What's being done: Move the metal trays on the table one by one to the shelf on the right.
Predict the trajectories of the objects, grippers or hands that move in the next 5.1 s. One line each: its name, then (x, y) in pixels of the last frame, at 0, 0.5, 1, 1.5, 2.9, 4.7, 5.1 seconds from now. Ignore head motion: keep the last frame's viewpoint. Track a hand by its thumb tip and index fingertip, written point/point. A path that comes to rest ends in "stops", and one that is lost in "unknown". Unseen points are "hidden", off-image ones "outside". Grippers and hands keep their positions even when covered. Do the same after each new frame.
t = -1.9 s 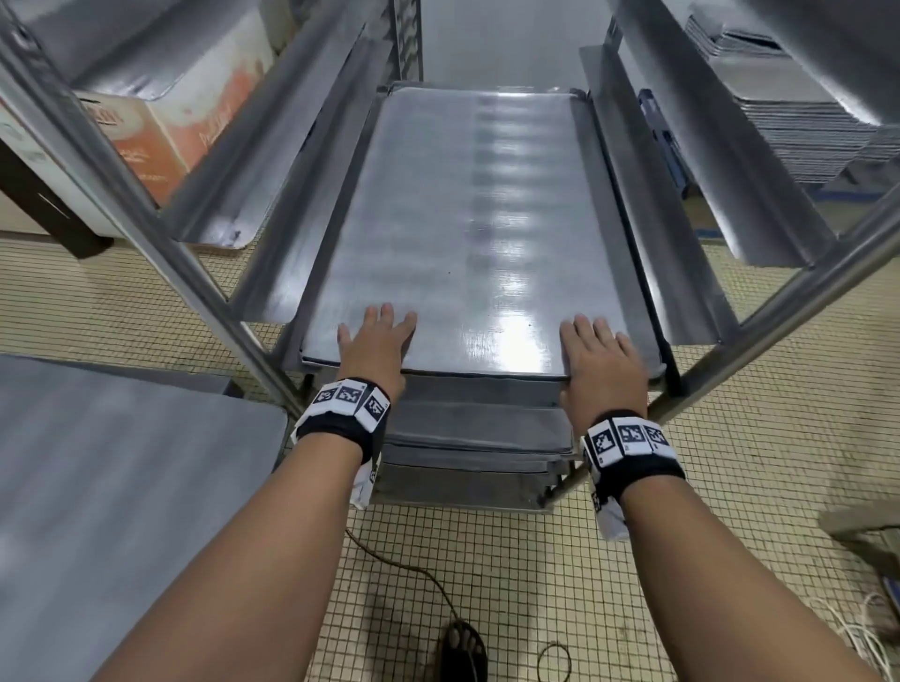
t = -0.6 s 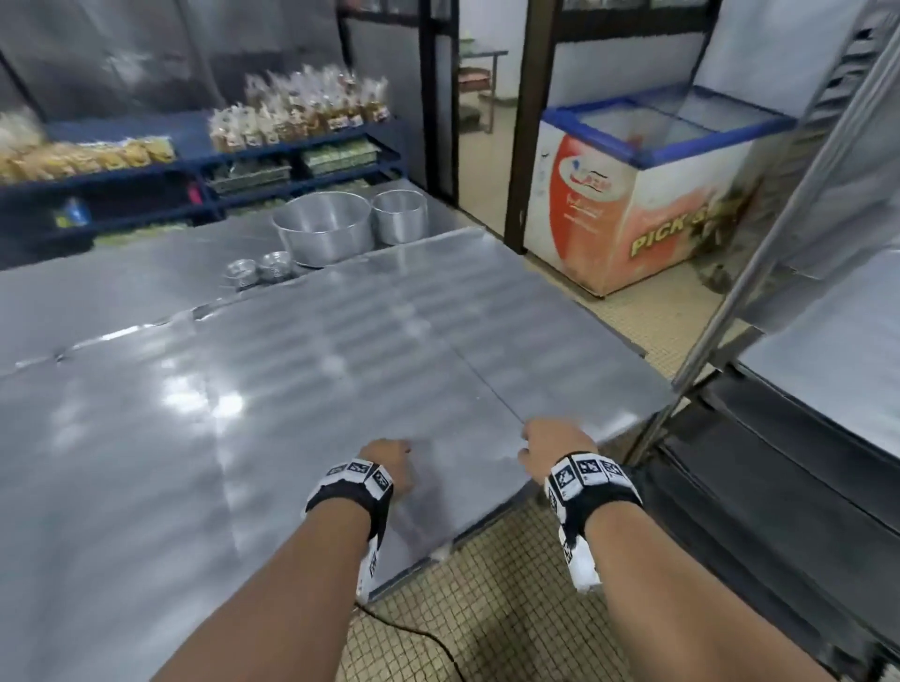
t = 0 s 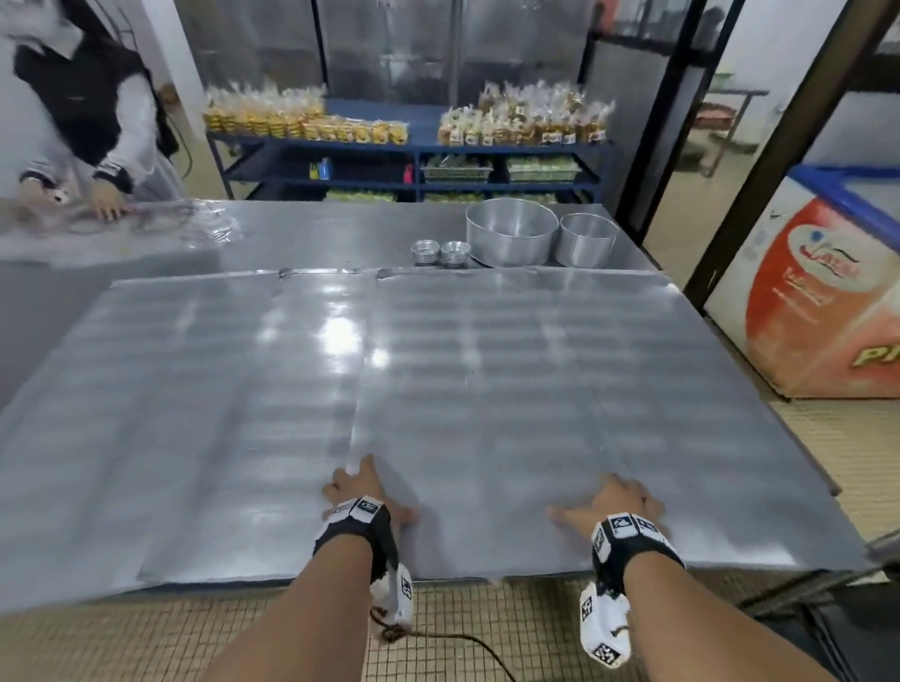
flat metal baking tray: (485, 401) (492, 399) (446, 425) (351, 444) (328, 394) (273, 437) (273, 489)
left hand: (417, 517)/(371, 467) (399, 513)/(380, 519) (343, 535)/(309, 556) (214, 548)/(161, 573) (235, 473)/(173, 487) unknown
right hand: (547, 514)/(602, 494) (573, 491)/(652, 498) (536, 508)/(586, 523) (445, 535)/(529, 541) (420, 467)/(445, 485) (366, 527)/(386, 542) (366, 613)/(393, 643)

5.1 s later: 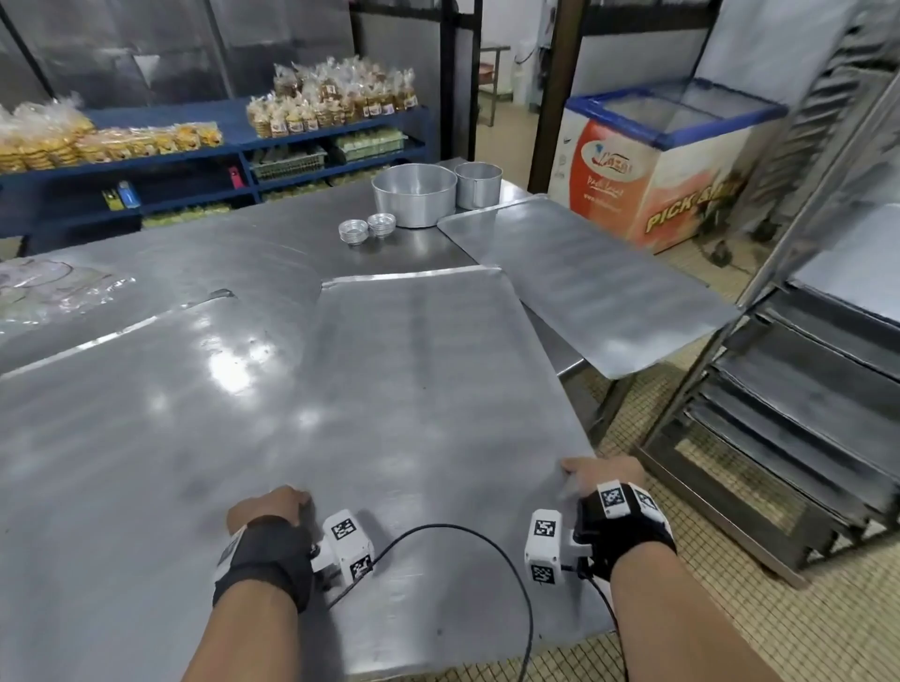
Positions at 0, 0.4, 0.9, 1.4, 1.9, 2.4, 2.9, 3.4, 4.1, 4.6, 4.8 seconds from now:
flat metal baking tray: (429, 429) (609, 485) outside outside outside outside outside outside outside outside outside
right hand: (562, 455)/(580, 469) (734, 536)/(766, 568) outside outside outside outside outside outside outside outside outside

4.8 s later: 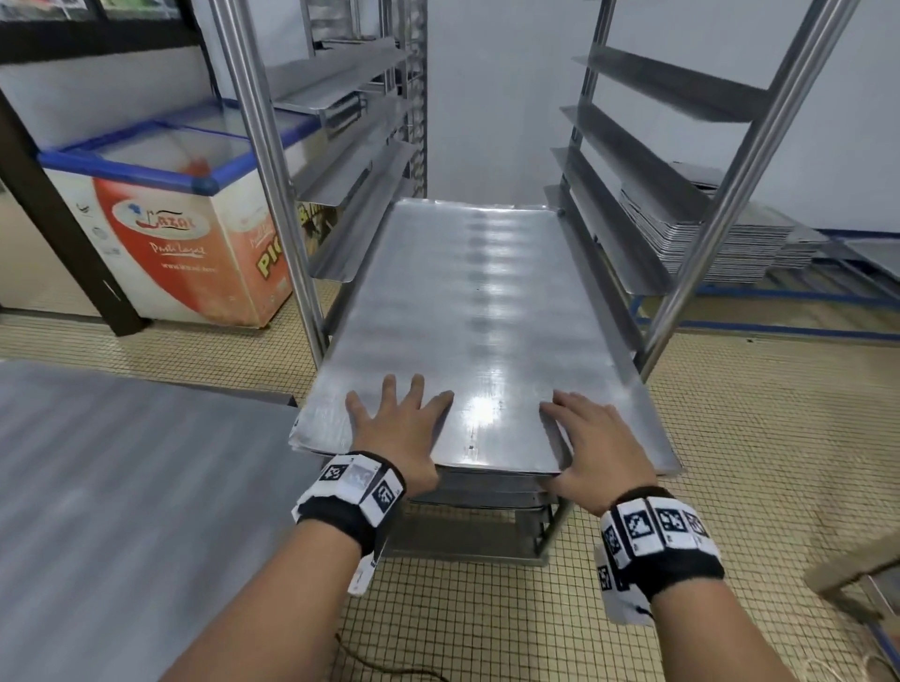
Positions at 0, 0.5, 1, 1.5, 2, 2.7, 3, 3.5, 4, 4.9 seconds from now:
flat metal baking tray: (481, 309) (487, 244) (493, 228) (488, 239) (372, 312) (372, 312) (372, 312) (372, 312) hidden hidden
flat metal baking tray: (112, 499) (112, 499) (112, 499) (112, 499) (112, 499) (103, 532) (103, 554) (111, 580) outside outside
left hand: (425, 471)/(449, 388) (425, 386)/(449, 325) (427, 352)/(453, 302) (438, 356)/(432, 323) (326, 467)/(300, 433) (262, 604)/(188, 600) (284, 613)/outside outside outside unknown
right hand: (543, 481)/(542, 397) (539, 388)/(532, 331) (541, 354)/(529, 311) (526, 355)/(533, 326) (435, 404)/(436, 356) (294, 494)/(293, 431) (292, 516)/(304, 425) (311, 540)/(330, 453) unknown

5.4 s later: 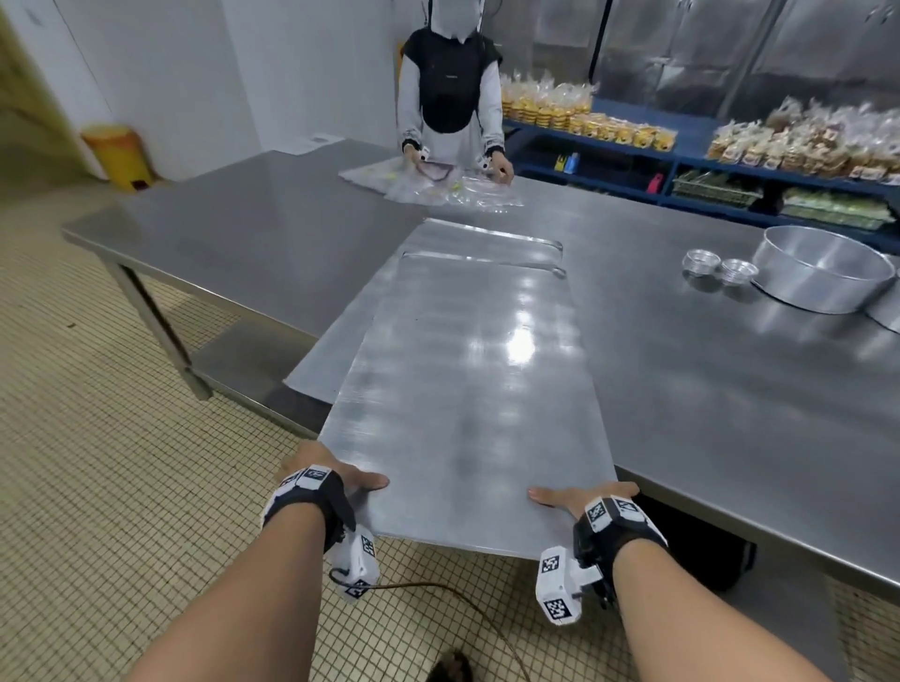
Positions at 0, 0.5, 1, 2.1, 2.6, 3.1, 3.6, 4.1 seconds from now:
flat metal baking tray: (475, 382) (443, 326) (425, 301) (410, 300) (397, 339) (375, 396) (392, 386) (406, 373)
flat metal baking tray: (359, 330) (359, 330) hidden (474, 358) (471, 382) (466, 413) (463, 428) (458, 447)
left hand: (399, 480)/(344, 468) (366, 403)/(310, 393) (348, 375)/(302, 358) (340, 372)/(291, 353) (319, 415)/(273, 390) (291, 481)/(254, 451) (326, 403)/(289, 409) (348, 372)/(318, 379)

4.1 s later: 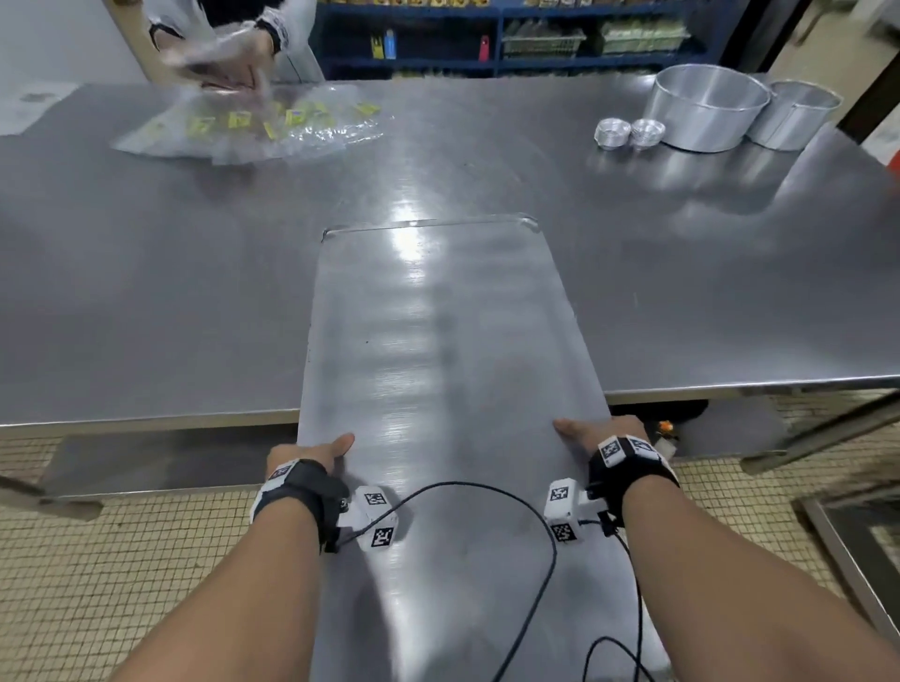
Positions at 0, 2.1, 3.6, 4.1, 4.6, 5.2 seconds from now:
flat metal baking tray: (450, 415) outside outside outside outside outside
flat metal baking tray: (450, 418) outside outside outside outside outside
left hand: (351, 438)/(321, 469) outside outside outside outside outside
right hand: (545, 417)/(590, 432) outside outside unknown

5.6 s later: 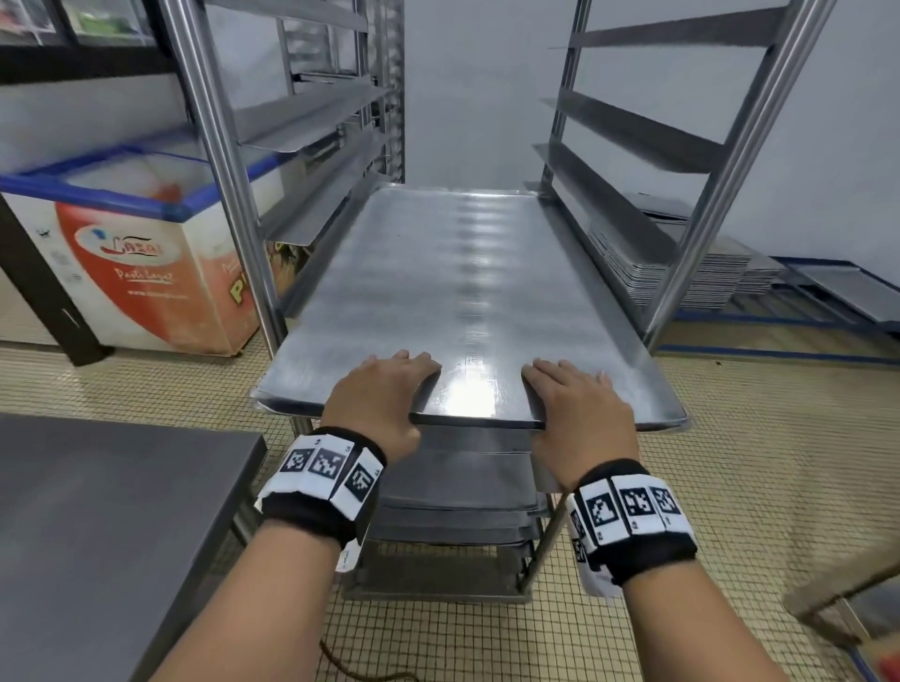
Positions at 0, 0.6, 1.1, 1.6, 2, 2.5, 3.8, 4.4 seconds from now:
flat metal baking tray: hidden (463, 394) (463, 394) (463, 394) (463, 394) (454, 391) (445, 285) (438, 251)
flat metal baking tray: (475, 442) (475, 442) (475, 442) (475, 442) (475, 442) (456, 337) (445, 235) (436, 205)
flat metal baking tray: (467, 284) (469, 247) (471, 233) (470, 231) (465, 227) (458, 216) (450, 161) (439, 141)
flat metal baking tray: (467, 287) (470, 247) (472, 233) (471, 232) hidden hidden hidden hidden
tall steel tray rack: (467, 239) (467, 239) (467, 239) (467, 239) (467, 239) (472, 214) (461, 170) (462, 155)
left hand: (398, 430)/(433, 379) (409, 355)/(441, 314) (413, 325)/(442, 287) (434, 320)/(428, 282) (280, 196)/(191, 152) (247, 152)/(226, 163) (317, 110)/(302, 113) (337, 101)/(323, 99)
right hand: (547, 421)/(525, 375) (530, 350)/(518, 324) (530, 318)/(516, 304) (506, 324)/(516, 313) (643, 230)/(695, 218) (698, 194)/(700, 210) (593, 143)/(599, 150) (561, 127)/(567, 131)

